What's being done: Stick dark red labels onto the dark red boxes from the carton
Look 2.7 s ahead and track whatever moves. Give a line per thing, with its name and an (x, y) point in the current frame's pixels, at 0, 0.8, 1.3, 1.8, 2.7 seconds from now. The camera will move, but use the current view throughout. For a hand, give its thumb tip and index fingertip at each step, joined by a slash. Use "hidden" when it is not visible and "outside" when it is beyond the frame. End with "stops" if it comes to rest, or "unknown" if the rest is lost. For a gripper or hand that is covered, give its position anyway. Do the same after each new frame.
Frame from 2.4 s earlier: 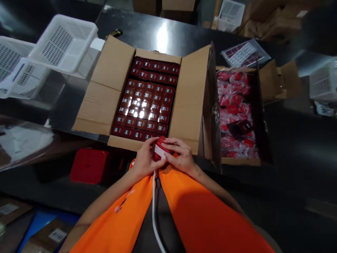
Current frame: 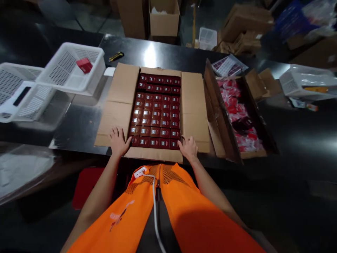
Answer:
left hand: (130, 136)/(120, 128) (104, 133)/(78, 143) unknown
right hand: (179, 141)/(182, 136) (194, 134)/(210, 129) (203, 135)/(208, 134) unknown

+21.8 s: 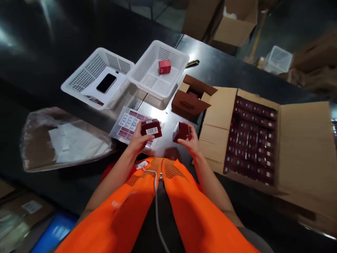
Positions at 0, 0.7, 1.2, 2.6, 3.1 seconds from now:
dark red box: (182, 132) (200, 141) (200, 149) (202, 149) (198, 154)
dark red box: (151, 129) (179, 146) (179, 147) (175, 145) (177, 148)
left hand: (154, 137)/(149, 122) (183, 151)/(180, 139) (181, 157)/(185, 159) (180, 152)/(169, 134) (180, 155)/(171, 136)
right hand: (177, 139)/(183, 125) (188, 150)/(213, 137) (188, 155)/(207, 150) (194, 157)/(205, 141) (192, 163)/(202, 140)

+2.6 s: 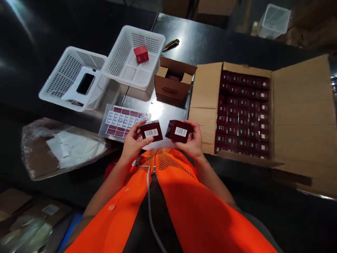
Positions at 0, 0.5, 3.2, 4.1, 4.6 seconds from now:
dark red box: (179, 131) (175, 136) (172, 138) stops
dark red box: (151, 131) (155, 135) (159, 142) stops
left hand: (154, 138)/(145, 122) (156, 141)/(150, 124) (161, 138)/(157, 151) (159, 131)/(162, 140) (161, 135)/(160, 135)
right hand: (171, 141)/(183, 122) (171, 146)/(178, 123) (172, 129)/(172, 135) (175, 145)/(174, 132) (171, 144)/(171, 131)

